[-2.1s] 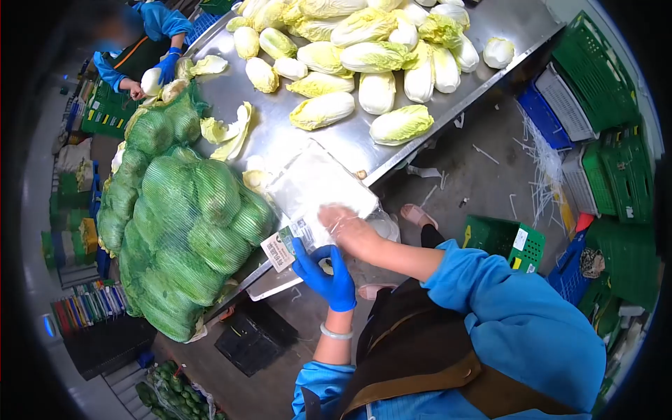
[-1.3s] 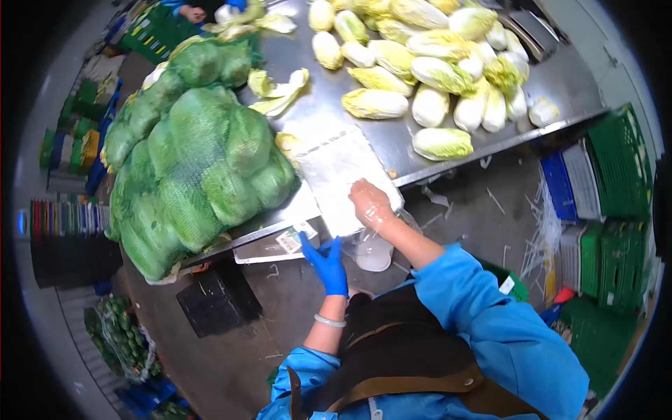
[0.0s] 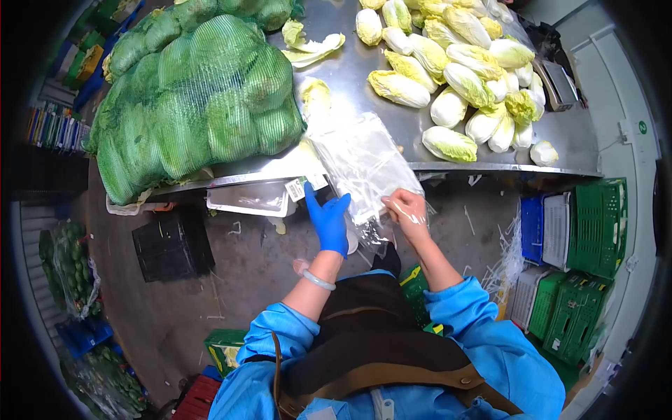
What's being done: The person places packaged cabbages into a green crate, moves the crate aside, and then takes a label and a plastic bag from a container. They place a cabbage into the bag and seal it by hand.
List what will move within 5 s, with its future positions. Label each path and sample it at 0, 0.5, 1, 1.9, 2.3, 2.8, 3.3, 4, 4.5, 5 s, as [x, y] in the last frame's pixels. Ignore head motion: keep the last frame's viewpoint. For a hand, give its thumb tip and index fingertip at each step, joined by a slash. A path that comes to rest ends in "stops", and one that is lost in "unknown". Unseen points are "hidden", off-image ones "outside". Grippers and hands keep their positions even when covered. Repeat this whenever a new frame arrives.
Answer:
printed product label: [306, 186] [298, 189] [302, 196] [307, 201] [281, 225] [258, 248] [242, 264] [383, 139] [596, 188] [622, 185]
stack of clear plastic bags: [368, 168] [361, 168] [362, 166] [361, 173] [289, 246] [245, 238] [257, 207] [257, 207] hidden hidden
single clear plastic bag: hidden hidden hidden hidden hidden hidden [241, 230] [460, 208] [582, 210] [596, 217]
left hand: [347, 197]/[309, 183] [334, 194]/[302, 185] [328, 200]/[306, 191] [321, 204]/[317, 195] [251, 270]/[272, 258] [220, 252]/[234, 243] [245, 255]/[244, 253] [392, 173]/[380, 143] [582, 222]/[595, 190] [611, 195]/[620, 183]
right hand: [383, 200]/[388, 208] [400, 227]/[396, 213] [343, 204]/[354, 179] [339, 207]/[338, 194] [274, 297]/[262, 286] [228, 274]/[224, 268] [252, 253]/[263, 259] [497, 223]/[489, 224] [567, 239]/[580, 221] [581, 241]/[582, 227]

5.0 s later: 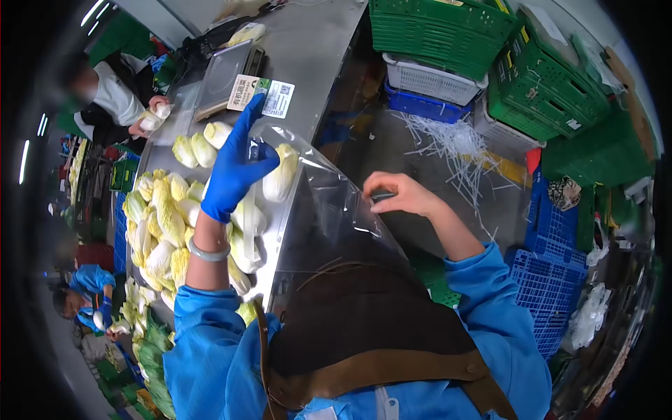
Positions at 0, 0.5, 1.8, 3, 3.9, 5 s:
printed product label: [261, 97] [276, 17] [286, 28] [294, 81] [265, 68] hidden
single clear plastic bag: [328, 189] [306, 69] [301, 38] [285, 72] [269, 68] [203, 143]
left hand: [275, 159]/[262, 99] [280, 46]/[276, 21] [280, 41]/[283, 26] [256, 70]/[253, 55] [286, 56]/[277, 59] [217, 143]/[210, 135]
right hand: [377, 210]/[361, 187] [319, 64]/[308, 60] [292, 30]/[288, 27] [296, 77]/[302, 76] [276, 50]/[274, 57] [217, 139]/[206, 148]

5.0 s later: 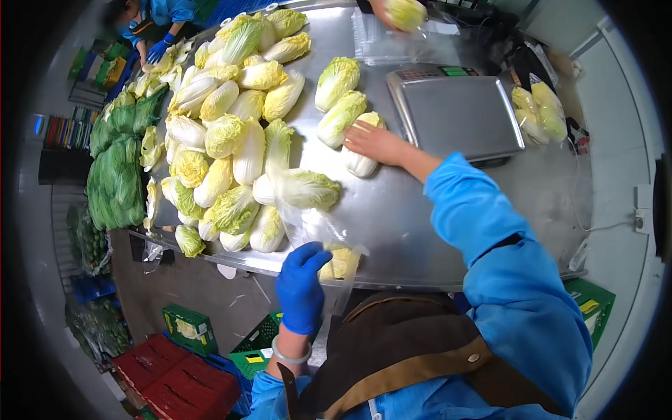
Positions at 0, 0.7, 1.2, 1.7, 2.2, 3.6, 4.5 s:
printed product label: hidden [303, 206] [400, 222] [475, 233] hidden hidden hidden
single clear plastic bag: [315, 233] [331, 218] [436, 232] [470, 255] [483, 244] [453, 283] [446, 275]
pale napa cabbage: [363, 145] [396, 211] [471, 288] [485, 298] [491, 276] [464, 290] [464, 290]
left hand: [316, 267]/[325, 253] [353, 250]/[357, 230] [448, 282]/[458, 249] [458, 302]/[488, 289] [462, 325]/[486, 321] [415, 327]/[421, 321] [396, 327]/[400, 305]
right hand: [366, 151]/[348, 140] [404, 226]/[396, 189] [484, 308]/[465, 275] [497, 289]/[475, 286] [498, 277]/[486, 262] [426, 349]/[430, 341] [465, 356]/[466, 350]

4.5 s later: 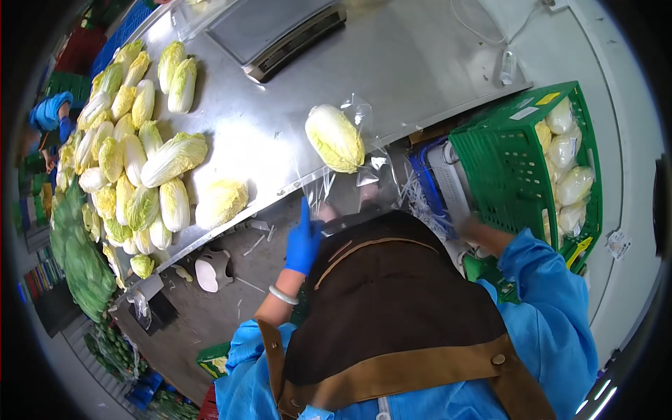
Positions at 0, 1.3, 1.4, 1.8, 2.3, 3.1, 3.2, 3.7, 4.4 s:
printed product label: hidden hidden hidden [235, 18] [237, 23] [510, 132] [538, 159] [602, 252] [578, 248]
single clear plastic bag: [342, 147] [336, 147] [341, 138] [256, 19] [249, 24] outside outside [589, 247] [578, 246]
pale napa cabbage: [335, 138] [347, 140] [347, 134] [259, 16] [246, 25] outside outside [589, 247] [578, 246]
green crate of packaged cabbages: [530, 173] [530, 173] [530, 173] [530, 173] [530, 173] [530, 173] [530, 173] [530, 173] [551, 191]
left hand: [317, 226]/[303, 199] [313, 172]/[297, 166] [317, 148]/[301, 127] [245, 27]/[240, 24] [158, 25]/[130, 30] [264, 4]/[266, 8] [325, 0]/[321, 2] [581, 209]/[588, 205] [559, 104]/[565, 92]
right hand: [444, 229]/[441, 222] [360, 159]/[342, 148] [359, 143]/[346, 122] [394, 9]/[362, 8] [417, 146]/[413, 144] [431, 172]/[428, 160] [474, 155]/[474, 132] [584, 255]/[585, 258] [573, 264]/[577, 267]

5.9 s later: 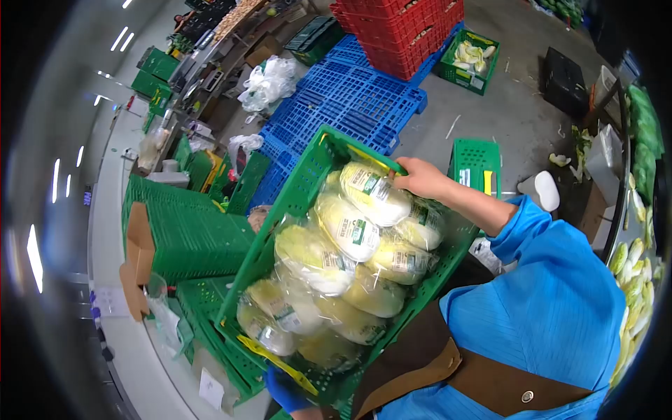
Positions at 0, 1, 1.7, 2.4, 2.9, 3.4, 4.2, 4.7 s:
printed product label: [374, 187] [363, 78] [377, 81] hidden hidden hidden hidden hidden
single clear plastic bag: [375, 193] [363, 82] [374, 82] hidden hidden hidden hidden hidden
pale napa cabbage: [375, 193] [352, 72] [370, 75] [385, 78] hidden hidden hidden hidden
green crate of packaged cabbages: [341, 268] [340, 131] [360, 109] [366, 114] [366, 114] hidden hidden hidden
empty green crate: [476, 173] [476, 173] [476, 173] [474, 184] [436, 276] outside outside outside
left hand: [271, 369]/[269, 362] [266, 156]/[269, 157] [323, 136]/[324, 139] [343, 135]/[345, 139] [410, 152]/[406, 163] [420, 416]/[403, 412] outside outside
right hand: [394, 183]/[394, 176] [370, 74]/[373, 76] [381, 79]/[382, 78] [486, 182]/[496, 202] [447, 267]/[445, 285] outside outside unknown

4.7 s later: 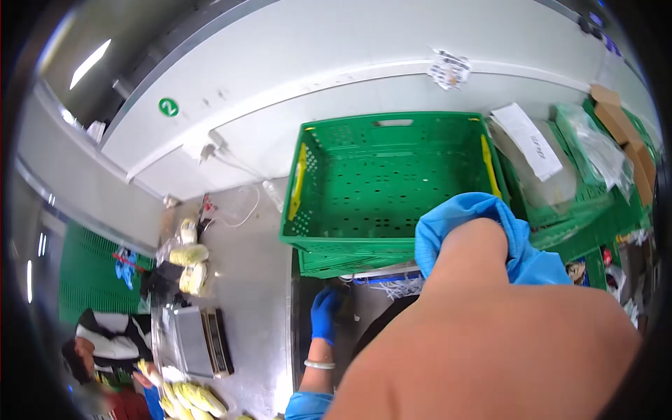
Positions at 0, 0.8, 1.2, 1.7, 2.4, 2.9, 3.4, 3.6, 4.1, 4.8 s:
digital weighing scale: [200, 341] [200, 341] [200, 341] [203, 344] [208, 315] [212, 318] stops
black bag with cable: [165, 281] [165, 281] [165, 281] [165, 281] [165, 281] [153, 274] [178, 221] [181, 219] [166, 228] [166, 228]
bagged pair of small cabbages: [193, 277] [193, 277] [193, 277] [194, 273] hidden hidden [224, 248] [224, 248] hidden hidden
left hand: [332, 294]/[332, 287] [256, 397]/[256, 391] [225, 394]/[225, 389] [218, 378]/[219, 372] [230, 350]/[229, 346] [224, 365]/[214, 361] [226, 361]/[224, 365] [223, 358]/[220, 362] [229, 365]/[220, 363] [226, 363]/[216, 362]
right hand: outside outside [170, 340]/[164, 337] [186, 299]/[179, 298] [165, 297]/[156, 300] [161, 284]/[159, 285] [160, 206]/[161, 204] [169, 205]/[170, 203] [166, 309]/[161, 303] [161, 332]/[157, 329]

